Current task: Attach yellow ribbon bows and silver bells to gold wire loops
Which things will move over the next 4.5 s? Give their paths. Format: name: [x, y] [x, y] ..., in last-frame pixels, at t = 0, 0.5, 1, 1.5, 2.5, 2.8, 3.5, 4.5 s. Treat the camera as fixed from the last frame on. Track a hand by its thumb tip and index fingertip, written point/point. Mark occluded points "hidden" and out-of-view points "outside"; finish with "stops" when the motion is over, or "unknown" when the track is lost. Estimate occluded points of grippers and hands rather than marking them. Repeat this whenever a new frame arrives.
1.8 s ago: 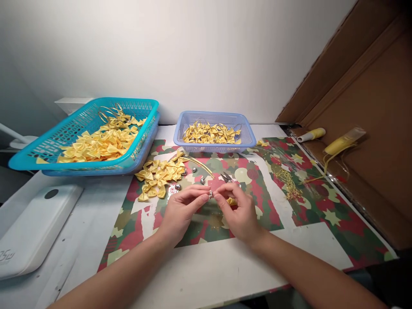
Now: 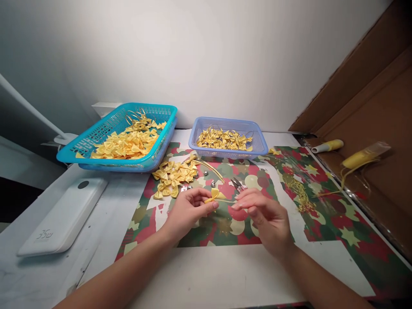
silver bell: hidden [232, 211] [238, 212] [227, 211] [226, 218] [223, 213] [219, 187] hidden
yellow ribbon bow with gold loop: [214, 197] [212, 195] [218, 195] [218, 187] [223, 192] [219, 190] [203, 180] [217, 197]
left hand: [221, 203]/[212, 199] [218, 199]/[202, 201] [219, 200]/[216, 203] [230, 216]/[219, 190] [226, 215]/[221, 194] [223, 210]/[220, 193] [205, 189]/[208, 186] [217, 200]/[214, 198]
right hand: [252, 206]/[240, 210] [243, 203]/[238, 203] [244, 200]/[239, 198] [235, 200]/[230, 199] [248, 189]/[240, 191] [246, 194]/[239, 196] [241, 200]/[237, 199] [235, 205]/[224, 195]

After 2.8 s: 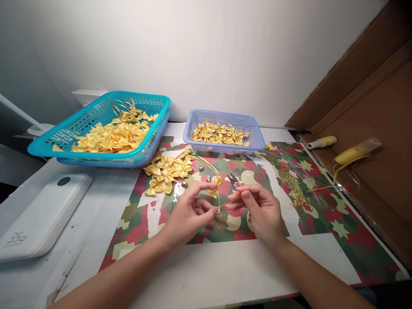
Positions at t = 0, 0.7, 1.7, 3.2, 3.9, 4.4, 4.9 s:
silver bell: [219, 210] [215, 183] hidden [221, 211] [214, 212] [217, 210] [220, 208]
yellow ribbon bow with gold loop: [215, 186] [198, 176] [213, 193] [216, 200] [218, 202] [219, 205] [221, 208]
left hand: [219, 207]/[216, 190] [201, 185]/[203, 182] [213, 196]/[210, 195] [211, 205]/[212, 208] [212, 206]/[214, 211] [210, 207]/[212, 213] [213, 209]/[215, 221]
right hand: [243, 190]/[236, 193] [238, 196]/[234, 196] [231, 201]/[220, 191] [222, 211]/[228, 207] [219, 207]/[223, 202] [222, 209]/[222, 208] [225, 196]/[226, 206]

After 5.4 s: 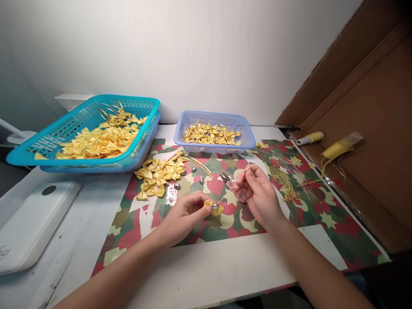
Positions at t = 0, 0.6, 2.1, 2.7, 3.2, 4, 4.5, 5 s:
silver bell: [215, 206] [209, 202] hidden hidden [223, 223] stops
yellow ribbon bow with gold loop: [214, 208] [211, 207] [224, 223] [225, 221] [225, 218] [221, 219] [223, 218] [224, 217]
pink thread snips: [232, 185] [232, 185] hidden hidden [237, 179] [233, 226] [230, 224] [230, 223]
left hand: [213, 206]/[215, 212] [209, 202]/[210, 201] [222, 241]/[230, 226] [221, 242]/[234, 228] [215, 227]/[220, 226] [218, 228]/[217, 221] [212, 221]/[216, 224] [212, 221]/[216, 225]
right hand: [246, 169]/[246, 174] [235, 173]/[236, 179] [222, 172]/[222, 177] [220, 172]/[222, 175] [233, 184]/[237, 178] [244, 240]/[234, 226] [243, 234]/[233, 225] [243, 234]/[233, 226]

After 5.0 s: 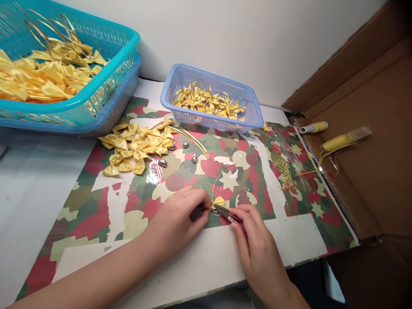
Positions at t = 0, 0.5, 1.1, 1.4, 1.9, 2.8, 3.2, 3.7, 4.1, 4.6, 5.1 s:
silver bell: [214, 211] [215, 210] [215, 210] [215, 210] [215, 210] [216, 211] [216, 213] [217, 215] [221, 191] stops
yellow ribbon bow with gold loop: [218, 203] [217, 205] [216, 205] [216, 205] [216, 205] [216, 205] [220, 208] [219, 210] [221, 214] [227, 194] [227, 194]
pink thread snips: [229, 215] [233, 214] [228, 216] [230, 217] [228, 216] [246, 182] stops
left hand: [203, 207]/[208, 212] [202, 208]/[207, 213] [204, 206]/[209, 213] [204, 206]/[209, 213] [204, 206]/[208, 213] [206, 206]/[208, 210] [207, 206]/[208, 214] [209, 212]/[209, 220] [208, 216]/[212, 222] [208, 221]/[221, 216] [213, 231]/[234, 221]
right hand: [238, 223]/[228, 214] [242, 216]/[232, 208] [238, 217]/[227, 212] [239, 218]/[228, 213] [239, 217]/[227, 214] [225, 210]/[217, 211] [229, 212]/[225, 216] [228, 192]/[228, 201] [220, 185]/[222, 190] [216, 167]/[211, 169] [222, 176]/[211, 164]

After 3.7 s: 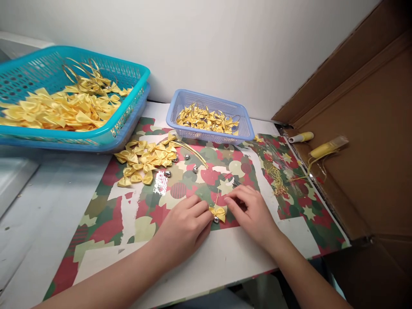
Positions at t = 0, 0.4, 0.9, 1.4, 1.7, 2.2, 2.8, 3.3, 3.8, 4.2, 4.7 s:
silver bell: [216, 220] [219, 198] [219, 198] [219, 198] [219, 198] [219, 198] [219, 198] [219, 198] [219, 198] [219, 198] hidden
yellow ribbon bow with gold loop: [218, 213] [220, 217] [225, 199] stops
gold wire strand: hidden hidden hidden hidden hidden hidden hidden hidden [203, 163] [200, 152] [203, 169]
left hand: [209, 216]/[210, 224] [209, 220]/[212, 225] [209, 225]/[220, 220] [213, 233]/[232, 224] [211, 234]/[233, 226] [183, 183]/[189, 179] [191, 195]/[199, 188] [209, 222]/[225, 210] [192, 170]/[197, 155] [199, 165]/[199, 163] [193, 156]/[195, 164]
right hand: [226, 198]/[226, 206] [218, 192]/[220, 196] [215, 176]/[211, 177] [220, 183]/[210, 173] [219, 183]/[209, 171] [216, 177]/[212, 163] [201, 153]/[200, 153] [194, 153]/[197, 148] [206, 146]/[208, 142] [206, 151]/[200, 150] [215, 160]/[210, 163]

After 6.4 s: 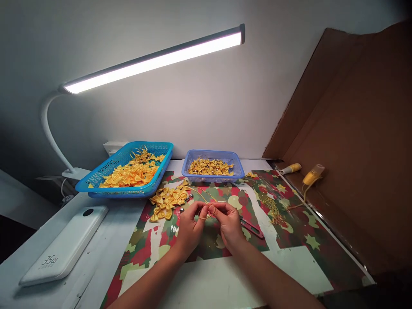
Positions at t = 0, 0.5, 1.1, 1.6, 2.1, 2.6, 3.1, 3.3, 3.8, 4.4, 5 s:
left hand: [209, 207]/[210, 211] [206, 209]/[209, 210] [208, 210]/[210, 212] [210, 210]/[212, 210] [212, 211]/[214, 211] [211, 212]/[212, 216] [207, 208]/[207, 214] [208, 209]/[207, 216] [209, 211]/[210, 215] [209, 211]/[209, 217] [217, 227]/[214, 223]
right hand: [209, 206]/[211, 206] [212, 205]/[217, 203] [211, 208]/[217, 204] [213, 208]/[217, 209] [212, 208]/[218, 204] [211, 213]/[215, 214] [213, 212]/[211, 210] [214, 211]/[213, 216] [215, 211]/[214, 216] [215, 212]/[214, 217] [227, 211]/[229, 216]

